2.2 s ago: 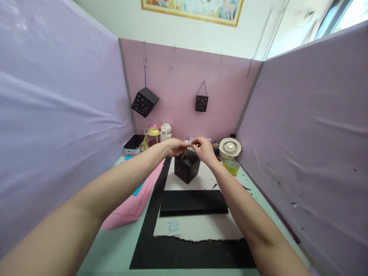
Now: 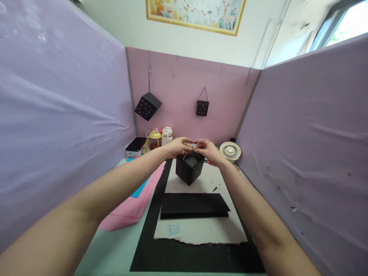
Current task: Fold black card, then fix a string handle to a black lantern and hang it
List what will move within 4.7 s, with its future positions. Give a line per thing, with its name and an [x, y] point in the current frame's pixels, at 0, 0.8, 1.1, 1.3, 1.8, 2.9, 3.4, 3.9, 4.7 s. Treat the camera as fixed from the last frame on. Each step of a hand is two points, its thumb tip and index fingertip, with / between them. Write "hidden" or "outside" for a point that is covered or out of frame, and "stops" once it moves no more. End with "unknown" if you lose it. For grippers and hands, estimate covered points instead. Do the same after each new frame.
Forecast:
black cube paper lantern with string handle: [189, 168] [191, 167] [192, 173] [191, 171] [187, 166] [180, 110] [179, 99] [176, 96] [171, 101]
left hand: [194, 151]/[194, 144] [194, 148]/[192, 150] [196, 144]/[193, 146] [196, 143]/[193, 143] [193, 136]/[191, 137] unknown
right hand: [193, 151]/[193, 145] [195, 149]/[193, 149] [193, 149]/[192, 150] [190, 151]/[189, 150] [186, 143]/[185, 148] [176, 86]/[178, 87] [175, 75]/[178, 77] [170, 78]/[172, 76] [173, 97]/[185, 89]

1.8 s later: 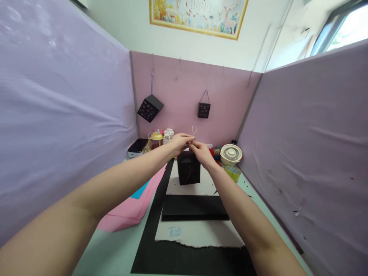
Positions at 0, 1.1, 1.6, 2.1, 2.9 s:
black cube paper lantern with string handle: [189, 168] [182, 112] [182, 101] [179, 98] [174, 103]
right hand: [188, 145]/[187, 149] [178, 89]/[181, 90] [178, 77]/[181, 79] [173, 81]/[175, 79] [175, 99]/[187, 92]

